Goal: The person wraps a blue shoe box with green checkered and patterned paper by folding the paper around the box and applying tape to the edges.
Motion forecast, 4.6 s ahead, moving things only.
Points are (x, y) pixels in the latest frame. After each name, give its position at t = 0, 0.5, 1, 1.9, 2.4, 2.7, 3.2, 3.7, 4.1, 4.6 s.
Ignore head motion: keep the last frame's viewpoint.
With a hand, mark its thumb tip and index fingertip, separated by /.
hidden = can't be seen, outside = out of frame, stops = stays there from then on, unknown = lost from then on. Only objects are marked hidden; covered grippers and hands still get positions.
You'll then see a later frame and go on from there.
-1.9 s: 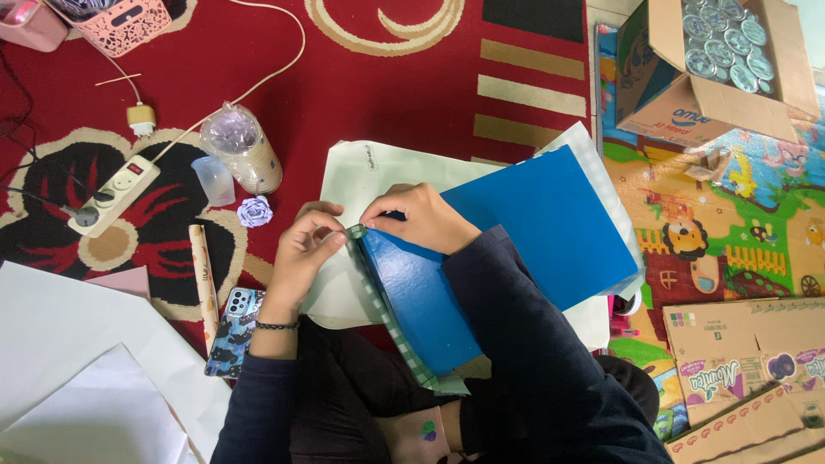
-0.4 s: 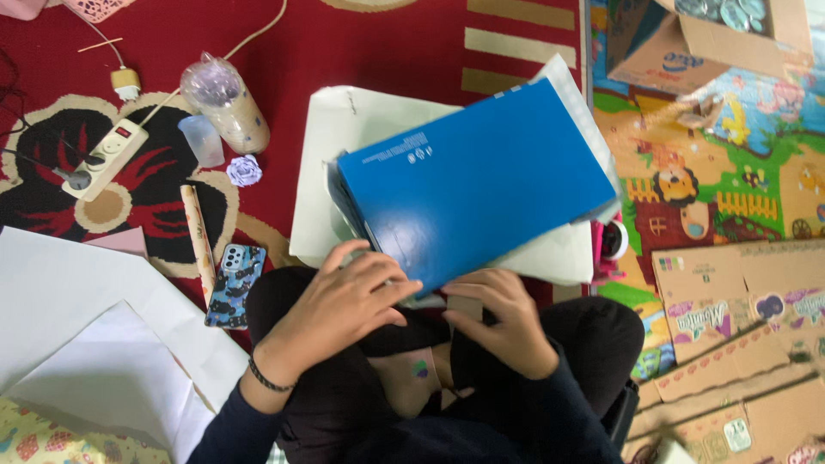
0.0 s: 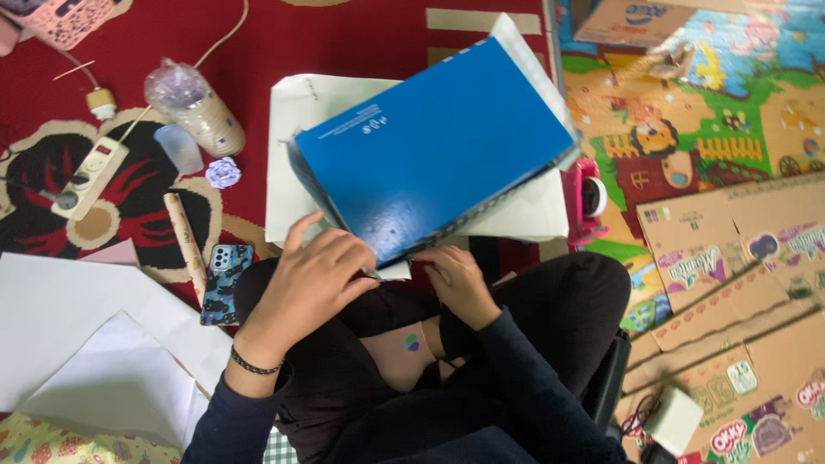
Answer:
blue Adidas shoe box: (432, 150) (432, 147) (432, 147) (432, 147) (432, 147) (432, 147) (432, 147) (437, 156) (453, 170) (487, 171)
green checkered wrapping paper: (425, 245) (432, 246) (431, 244) (430, 244) (431, 243) (352, 260) (344, 262) (333, 233) (319, 149) (434, 110)
left hand: (372, 284)/(368, 270) (381, 289)/(381, 286) (392, 293)/(386, 288) (378, 285)/(398, 277) (370, 288)/(389, 281) (338, 298)/(359, 299) (318, 206)/(302, 206) (293, 137)/(294, 121) (287, 165)/(299, 143) (314, 244)/(330, 227)
right hand: (424, 267)/(415, 256) (402, 272)/(403, 260) (403, 269)/(406, 259) (405, 272)/(405, 273) (402, 288)/(406, 290) (390, 311)/(399, 298) (413, 209)/(405, 213) (290, 118)/(302, 110) (311, 172)/(319, 136) (338, 262)/(345, 227)

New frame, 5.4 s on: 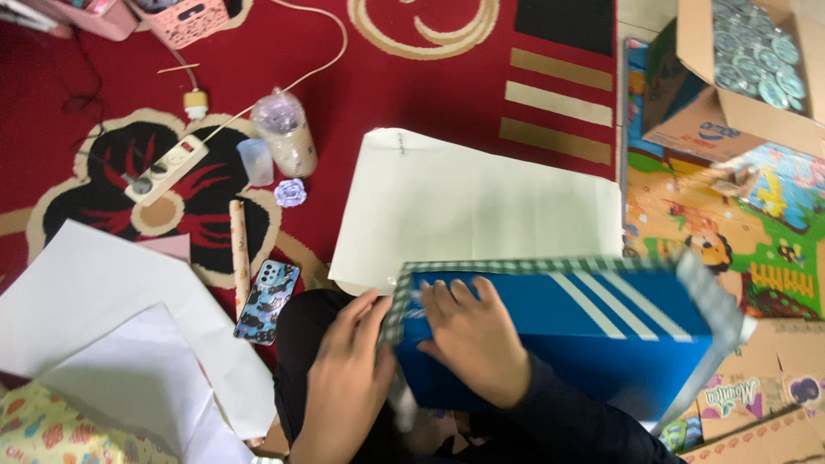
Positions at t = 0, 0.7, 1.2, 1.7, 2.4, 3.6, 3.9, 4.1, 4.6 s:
blue Adidas shoe box: (561, 329) (580, 370) (607, 356) (609, 358) (536, 253) (517, 283) stops
green checkered wrapping paper: (541, 266) (570, 313) (592, 291) (592, 291) (542, 183) (524, 227) stops
left hand: (388, 346)/(390, 301) (451, 372)/(421, 305) (491, 384)/(480, 317) (546, 402)/(532, 328) (440, 294)/(415, 238) (363, 243)/(361, 255) (356, 240)/(355, 242) (351, 234)/(350, 237) (332, 224)/(331, 230)
right hand: (423, 346)/(423, 276) (454, 383)/(462, 309) (510, 394)/(510, 321) (618, 429)/(615, 288) (532, 305)/(519, 192) (398, 320)/(393, 220) stops

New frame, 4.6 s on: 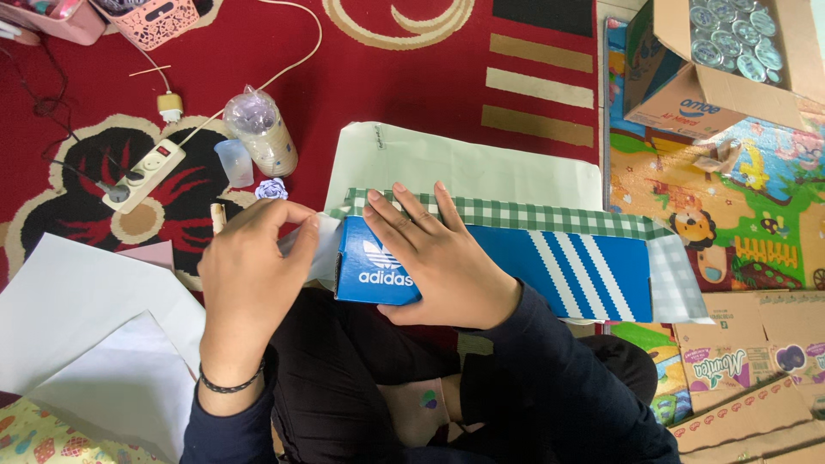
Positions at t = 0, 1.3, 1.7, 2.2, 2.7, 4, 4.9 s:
blue Adidas shoe box: (496, 268) (498, 271) (503, 266) (505, 241) (487, 241) (464, 237) (443, 254)
green checkered wrapping paper: (503, 214) (510, 214) (503, 207) (519, 181) (510, 178) (447, 166) (461, 192)
left hand: (302, 221)/(301, 226) (476, 251)/(464, 202) (544, 349)/(606, 213) (546, 297)/(592, 200) (510, 294)/(567, 195) (601, 268)/(591, 178) (600, 296)/(597, 204)
right hand: (379, 313)/(365, 212) (538, 308)/(536, 244) (540, 294)/(546, 250) (613, 347)/(702, 306) (772, 338)/(709, 269) (630, 177)/(650, 160) (682, 232)/(655, 202)

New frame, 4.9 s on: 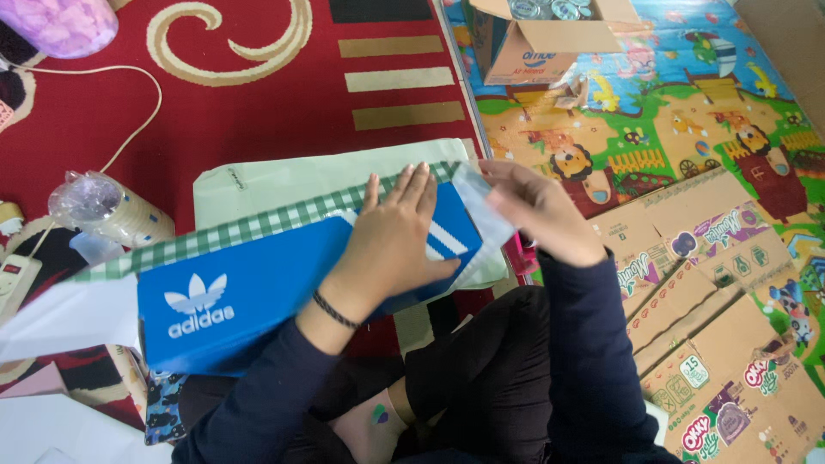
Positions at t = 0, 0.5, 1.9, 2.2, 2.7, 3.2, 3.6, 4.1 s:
blue Adidas shoe box: (303, 281) (320, 290) (316, 301) stops
green checkered wrapping paper: (297, 215) (309, 232) (298, 241) stops
left hand: (461, 265)/(434, 182) (467, 287)/(446, 199) (460, 291)/(462, 203) (458, 286)/(460, 203) (464, 286)/(463, 204) stops
right hand: (492, 187)/(481, 164) (502, 211)/(496, 175) (484, 195)/(474, 182) (470, 184)/(468, 169) (467, 195)/(468, 172) (472, 195)/(476, 178) (475, 192)/(475, 193) (473, 189)/(471, 189)

